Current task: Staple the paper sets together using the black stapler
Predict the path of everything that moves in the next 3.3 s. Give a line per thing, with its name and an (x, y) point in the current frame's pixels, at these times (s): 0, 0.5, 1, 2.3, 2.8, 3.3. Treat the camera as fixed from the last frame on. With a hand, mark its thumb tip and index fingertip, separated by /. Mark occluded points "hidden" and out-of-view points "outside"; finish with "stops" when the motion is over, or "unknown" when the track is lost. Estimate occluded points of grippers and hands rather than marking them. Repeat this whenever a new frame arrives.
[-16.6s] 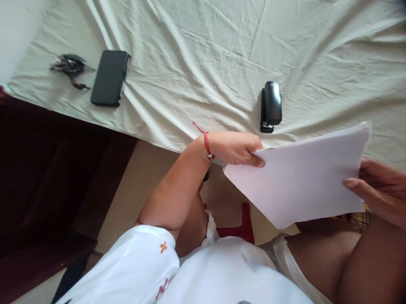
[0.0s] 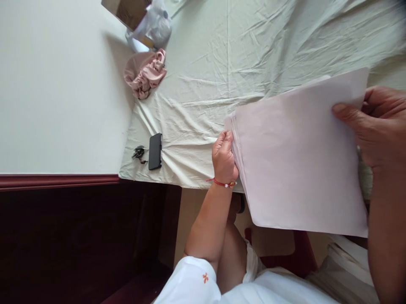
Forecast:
left hand: (230, 130)/(230, 130) (228, 130)/(235, 127) (228, 130)/(235, 127) (229, 130)/(237, 124) stops
right hand: (335, 110)/(337, 102) (330, 110)/(331, 104) (329, 108)/(334, 102) (331, 104)/(340, 97) (332, 104)/(342, 93) (334, 103)/(343, 95)

